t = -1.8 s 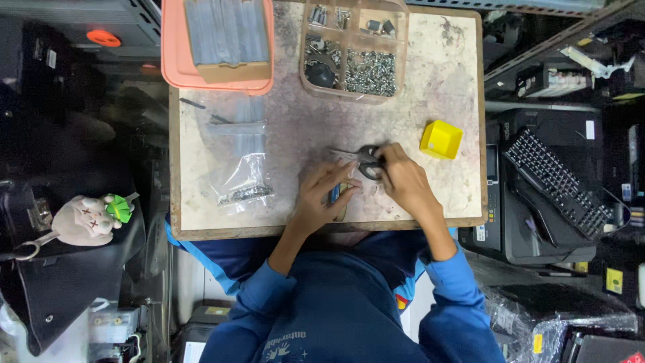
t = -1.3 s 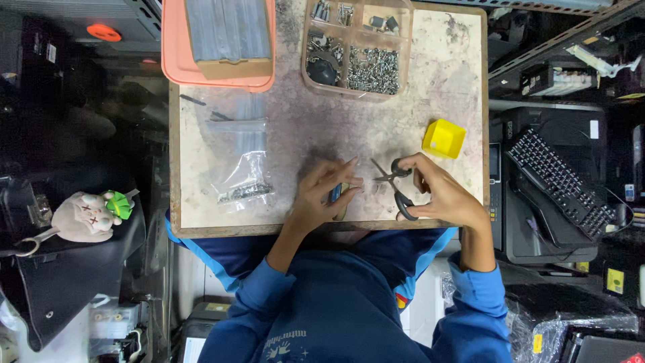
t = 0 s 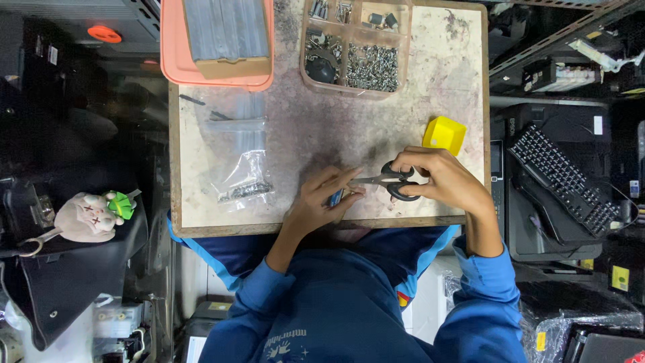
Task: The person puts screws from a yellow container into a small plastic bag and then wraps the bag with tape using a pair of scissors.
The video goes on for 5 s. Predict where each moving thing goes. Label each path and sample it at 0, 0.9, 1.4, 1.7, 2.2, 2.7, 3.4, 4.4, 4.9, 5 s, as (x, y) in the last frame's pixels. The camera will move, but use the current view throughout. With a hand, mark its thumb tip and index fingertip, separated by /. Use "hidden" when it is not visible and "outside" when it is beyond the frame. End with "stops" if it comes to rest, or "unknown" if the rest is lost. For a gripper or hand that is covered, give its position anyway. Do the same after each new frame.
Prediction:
black-handled scissors: (386, 180) (396, 182) (382, 186) (379, 186) (379, 183) (390, 140) (367, 147) stops
left hand: (361, 194)/(361, 167) (360, 183)/(328, 137) (359, 189)/(323, 144) (359, 187)/(318, 144) (365, 188)/(316, 141) (357, 184)/(308, 139) (359, 188)/(318, 148) (360, 186)/(317, 149) (358, 193)/(325, 152) (357, 194)/(325, 152)
right hand: (399, 193)/(398, 175) (397, 204)/(398, 169) (384, 206)/(386, 174) (390, 201)/(388, 179) (390, 195)/(387, 178) (392, 161)/(403, 138) (358, 166)/(360, 162) (395, 88)/(404, 97) (341, 178)/(333, 143) (337, 168)/(338, 155)

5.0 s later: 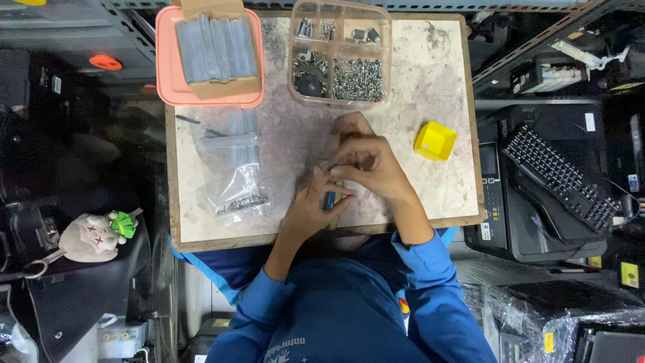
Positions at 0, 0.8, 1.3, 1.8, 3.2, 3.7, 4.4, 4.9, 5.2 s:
left hand: (350, 199)/(316, 160) (348, 195)/(305, 156) (351, 191)/(307, 154) (349, 195)/(307, 161) (331, 195)/(296, 168) (329, 201)/(320, 169) (329, 185)/(339, 174) (337, 189)/(343, 181) (338, 183)/(342, 186)
right hand: (327, 173)/(327, 161) (391, 84)/(397, 92) (371, 128)/(375, 137) (348, 182)/(356, 179) (331, 197)/(336, 173) (333, 200)/(325, 191) (342, 196)/(339, 190) (340, 198)/(338, 191) (341, 197)/(352, 166)

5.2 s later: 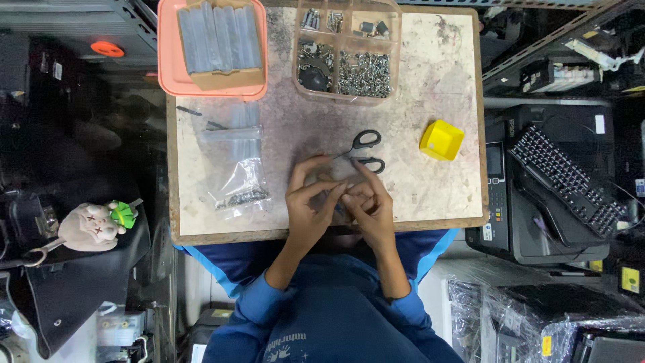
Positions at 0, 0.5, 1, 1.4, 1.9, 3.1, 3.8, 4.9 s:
roll of clear tape: (341, 204) (333, 201) (334, 196) stops
left hand: (342, 182)/(345, 185) (325, 177)/(328, 180) (329, 172)/(332, 156) (324, 175)/(327, 154) (338, 199)/(335, 165) (333, 187)/(335, 149) (337, 178)/(341, 147) (324, 195)/(320, 149)
right hand: (344, 196)/(357, 163) (333, 210)/(340, 186) (343, 201)/(349, 186) (342, 199)/(350, 185) (343, 205)/(355, 186) (371, 165)/(364, 151) (367, 167)/(368, 140) (336, 206)/(335, 219)

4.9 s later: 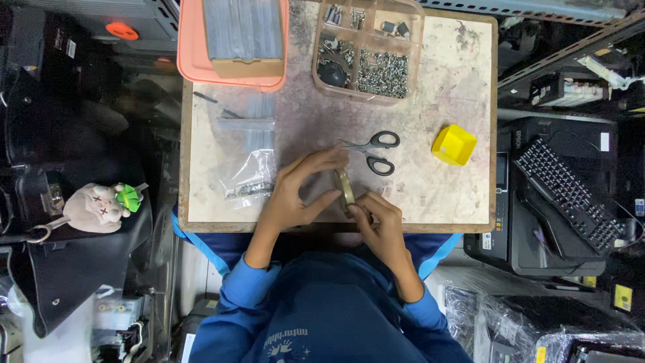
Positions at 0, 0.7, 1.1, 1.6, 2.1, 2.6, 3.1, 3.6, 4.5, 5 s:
black-handled scissors: (372, 150) (372, 150) (376, 151) (376, 150) (374, 150) (375, 150) (375, 150) (375, 150) (373, 150) (389, 166)
roll of clear tape: (345, 192) (345, 181) (347, 192) (340, 187) (326, 191) (344, 193) (342, 198) (346, 196) (332, 194) (331, 200)
left hand: (341, 190)/(341, 144) (358, 179)/(362, 140) (354, 177)/(363, 146) (354, 177)/(366, 148) (346, 177)/(360, 154) (340, 178)/(343, 146) (338, 178)/(340, 149) (342, 186)/(353, 158) (337, 195)/(350, 160) (332, 198)/(342, 157)
right hand: (348, 203)/(347, 216) (384, 162)/(383, 152) (381, 166)/(385, 142) (377, 165)/(379, 145) (377, 167)/(380, 156) (330, 201)/(339, 197) (337, 206)/(340, 222) (353, 191)/(365, 159) (388, 168)/(392, 149) (394, 194)/(395, 153)

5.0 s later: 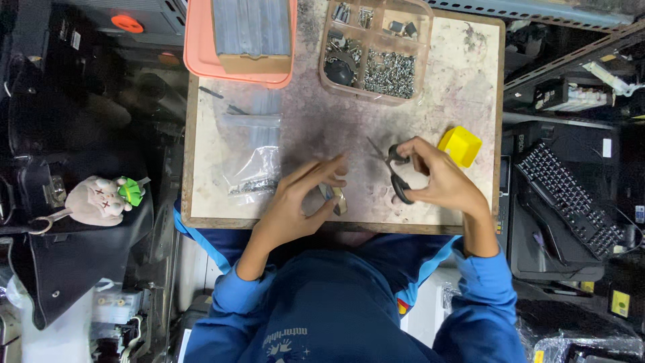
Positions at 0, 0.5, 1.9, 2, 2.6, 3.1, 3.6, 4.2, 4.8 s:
black-handled scissors: (393, 166) (380, 184) (386, 186) (388, 187) (372, 190) (372, 187) (373, 155) (394, 150) (394, 150)
left hand: (336, 197)/(349, 156) (342, 203)/(361, 162) (342, 210)/(353, 155) (343, 210)/(352, 153) (347, 210)/(356, 148) (348, 210)/(355, 147) (339, 200)/(343, 142) (343, 210)/(343, 147) (351, 210)/(347, 150)
right hand: (398, 194)/(399, 153) (391, 211)/(393, 174) (384, 220)/(388, 179) (386, 221)/(389, 181) (377, 230)/(377, 182) (385, 206)/(383, 186) (378, 178)/(382, 145) (351, 174)/(355, 159) (355, 179)/(359, 176)

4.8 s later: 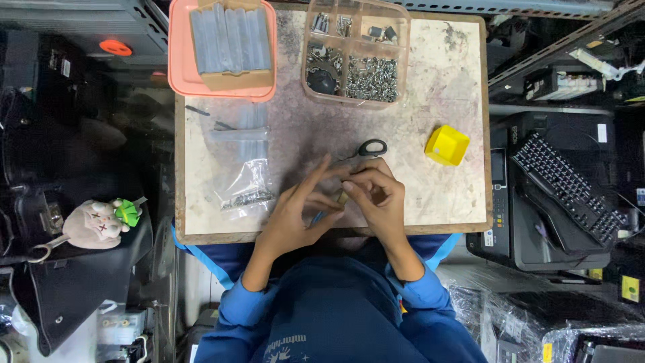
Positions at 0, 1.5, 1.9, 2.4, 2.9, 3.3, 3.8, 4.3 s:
roll of clear tape: (331, 205) (325, 218) (319, 222) (317, 223) (324, 223) (320, 220) (325, 215) (325, 222)
left hand: (341, 215)/(331, 156) (340, 230)/(326, 187) (336, 230)/(323, 187) (334, 233)/(321, 189) (337, 236)/(324, 191) (337, 230)/(317, 179) (337, 227)/(322, 178) (344, 226)/(334, 178)
right hand: (344, 184)/(347, 180) (349, 107)/(343, 119) (352, 104)/(348, 111) (354, 98)/(347, 112) (344, 103)/(344, 123) (340, 169)/(318, 161) (337, 209)/(327, 174) (332, 189)/(337, 174)

